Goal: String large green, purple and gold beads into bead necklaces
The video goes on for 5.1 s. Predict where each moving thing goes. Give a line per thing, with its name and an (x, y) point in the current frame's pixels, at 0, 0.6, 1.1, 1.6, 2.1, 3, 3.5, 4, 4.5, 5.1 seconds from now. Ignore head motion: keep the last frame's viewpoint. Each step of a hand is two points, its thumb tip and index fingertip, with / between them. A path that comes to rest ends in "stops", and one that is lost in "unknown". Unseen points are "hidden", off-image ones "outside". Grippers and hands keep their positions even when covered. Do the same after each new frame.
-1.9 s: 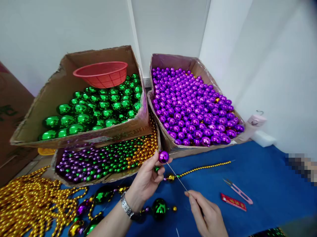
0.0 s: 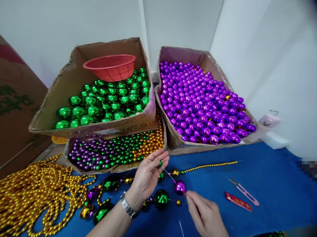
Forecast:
green, purple and gold bead necklace: (128, 190) (128, 190) (128, 190) (134, 197) (152, 193) (175, 177) (164, 183) (153, 203) (138, 223) outside
long beading needle: (174, 180) (175, 176) (176, 177) (184, 180) (239, 182) (263, 195) (280, 205) stops
large purple bead: (180, 188) (180, 184) (181, 185) (180, 194) (185, 190) (193, 184) (186, 190) (183, 195) (176, 215) (169, 229)
small green bead: (160, 164) (173, 174) (174, 175) hidden hidden (197, 184) (187, 189) (181, 195) (175, 216) (167, 233)
left hand: (162, 158)/(163, 151) (164, 161)/(168, 154) (172, 172)/(176, 169) (184, 178)/(190, 181) (194, 186)/(195, 195) (201, 171)/(201, 178) (187, 164)/(189, 170) (193, 176)/(193, 184) (186, 177)/(183, 180) (199, 208)/(197, 203)
right hand: (191, 201)/(184, 198) (190, 196)/(183, 194) (190, 197)/(185, 191) (193, 195)/(189, 186) (239, 161)/(233, 166) (247, 162)/(249, 157) (239, 159)/(233, 154) (195, 172)/(197, 178) (201, 193)/(184, 181) (185, 189)/(180, 189)

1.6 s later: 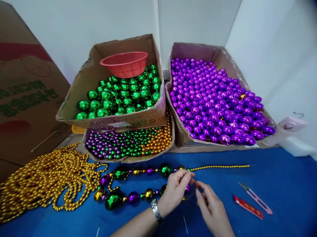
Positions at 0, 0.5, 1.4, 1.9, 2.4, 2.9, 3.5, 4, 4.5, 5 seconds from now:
green, purple and gold bead necklace: (144, 184) (161, 182) (184, 170) (173, 174) (163, 190) (149, 205) (117, 225) (129, 235) (140, 222) outside
long beading needle: (191, 176) (248, 184) (271, 194) (285, 199) stops
large purple bead: (187, 188) (191, 185) (200, 180) (193, 185) (190, 189) (182, 206) (175, 218) (178, 211) (181, 203) hidden
small green bead: hidden hidden (205, 181) (194, 185) (188, 189) (182, 207) (173, 222) (177, 214) (182, 206) hidden
length of white thread: hidden hidden hidden hidden hidden hidden hidden hidden (210, 200) (211, 182)
left hand: (191, 174)/(197, 178) (201, 182)/(202, 191) (210, 169)/(209, 176) (196, 160)/(196, 166) (201, 172)/(201, 180) (194, 172)/(191, 175) (206, 203)/(204, 199) (198, 182)/(196, 187) (202, 180)/(199, 186) (206, 177)/(201, 182)
right hand: (199, 192)/(195, 183) (252, 163)/(245, 168) (261, 167)/(263, 161) (252, 162)/(246, 156) (203, 169)/(204, 175) (209, 189)/(192, 175) (192, 183)/(187, 183) (205, 181)/(199, 187) (195, 167)/(200, 177) (230, 154)/(222, 161)

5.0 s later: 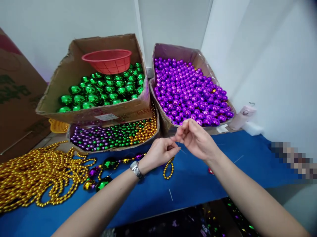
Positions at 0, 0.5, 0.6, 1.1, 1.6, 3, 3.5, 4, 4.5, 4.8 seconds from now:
green, purple and gold bead necklace: (126, 170) (132, 169) (132, 169) (134, 171) (132, 168) stops
length of white thread: (181, 149) (192, 121) (191, 122) (217, 145) (198, 144) stops
left hand: (180, 149)/(177, 154) (180, 151)/(177, 156) (179, 157)/(177, 162) (184, 166)/(179, 174) (172, 158)/(173, 161) (171, 164)/(176, 164) (169, 166)/(177, 165) (165, 163)/(172, 160) (165, 162)/(171, 160) (157, 160)/(159, 160)
right hand: (189, 122)/(185, 129) (240, 15)/(243, 39) (230, 16)/(232, 40) (141, 144)/(143, 143) (175, 169)/(175, 174) (176, 157)/(172, 161) (171, 170)/(169, 171) (172, 158)/(170, 161) (170, 160)/(169, 166) (173, 160)/(176, 166)

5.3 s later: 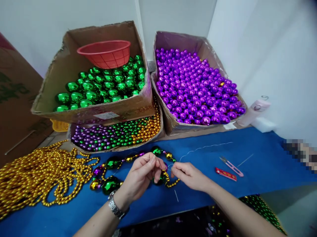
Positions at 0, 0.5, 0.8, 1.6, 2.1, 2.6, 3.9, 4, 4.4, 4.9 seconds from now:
green, purple and gold bead necklace: (133, 171) (135, 170) (136, 168) (144, 166) (146, 173) (143, 165) (142, 169) (142, 170) (138, 173) (137, 173)
large purple bead: hidden hidden (158, 166) (160, 144) (161, 151) (167, 140) (164, 155) (163, 156) (162, 159) (160, 164)
left hand: (157, 158)/(157, 167) (163, 163)/(161, 174) (153, 171)/(150, 182) (166, 128)/(167, 137) (156, 131)/(155, 144) (174, 157)/(180, 160) (162, 148)/(163, 155) (164, 155)/(165, 160) (166, 172)/(171, 175) (156, 164)/(157, 174)
right hand: (174, 172)/(176, 179) (189, 150)/(191, 161) (185, 155)/(193, 167) (174, 138)/(182, 142) (172, 141)/(181, 147) (177, 153)/(178, 162) (171, 186)/(165, 185) (179, 173)/(173, 174) (168, 163)/(166, 164) (167, 156)/(167, 160)

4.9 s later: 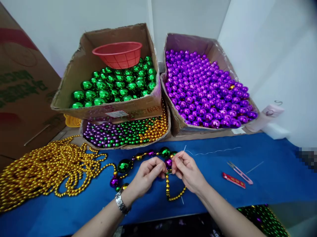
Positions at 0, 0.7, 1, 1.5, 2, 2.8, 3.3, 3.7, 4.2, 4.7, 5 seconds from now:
green, purple and gold bead necklace: (146, 171) (146, 170) (145, 170) (149, 169) (151, 166) (149, 168) (145, 172) (144, 172) (146, 170) stops
large purple bead: (168, 163) (165, 163) (166, 165) (168, 156) (175, 154) (172, 157) hidden hidden hidden hidden hidden
small green bead: hidden hidden hidden hidden (175, 157) (169, 165) hidden hidden hidden hidden hidden
left hand: (164, 163)/(165, 173) (162, 169)/(162, 166) (162, 168)/(164, 174) (171, 170)/(175, 165) (152, 158)/(152, 167) (158, 156)/(163, 160) (159, 160)/(158, 167) (153, 159)/(153, 165) (153, 159)/(154, 163) (156, 158)/(155, 163) (157, 159)/(156, 163)
right hand: (175, 156)/(174, 160) (167, 159)/(166, 162) (168, 161)/(168, 161) (175, 160)/(176, 167) (198, 154)/(197, 162) (190, 161)/(187, 165) (157, 148)/(154, 146) (159, 165)/(155, 164) (163, 159)/(159, 160) (162, 162)/(160, 165) (157, 167)/(153, 163)

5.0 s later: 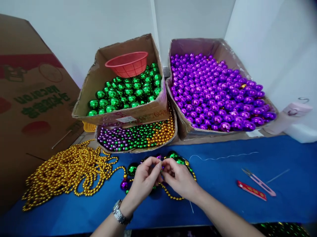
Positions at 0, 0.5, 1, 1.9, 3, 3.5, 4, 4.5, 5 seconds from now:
green, purple and gold bead necklace: (156, 175) (154, 176) (155, 173) (156, 173) (167, 163) (165, 168) (164, 167) stops
pink thread snips: (260, 183) (260, 183) (260, 183) (260, 183) hidden (227, 176) (208, 173) (222, 160) (238, 170)
left hand: (163, 164)/(163, 167) (160, 165)/(160, 168) (160, 163)/(160, 169) (171, 169)/(172, 174) (195, 174)/(204, 171) (196, 176)/(203, 161) (196, 178)/(203, 162) (192, 175)/(199, 158) (189, 170)/(193, 150)
right hand: (164, 172)/(160, 168) (165, 169)/(163, 172) (190, 159)/(187, 165) (178, 177)/(176, 168) (243, 166)/(240, 163) (229, 171)/(219, 171) (206, 173)/(203, 179) (221, 162)/(217, 160) (246, 187)/(244, 178)

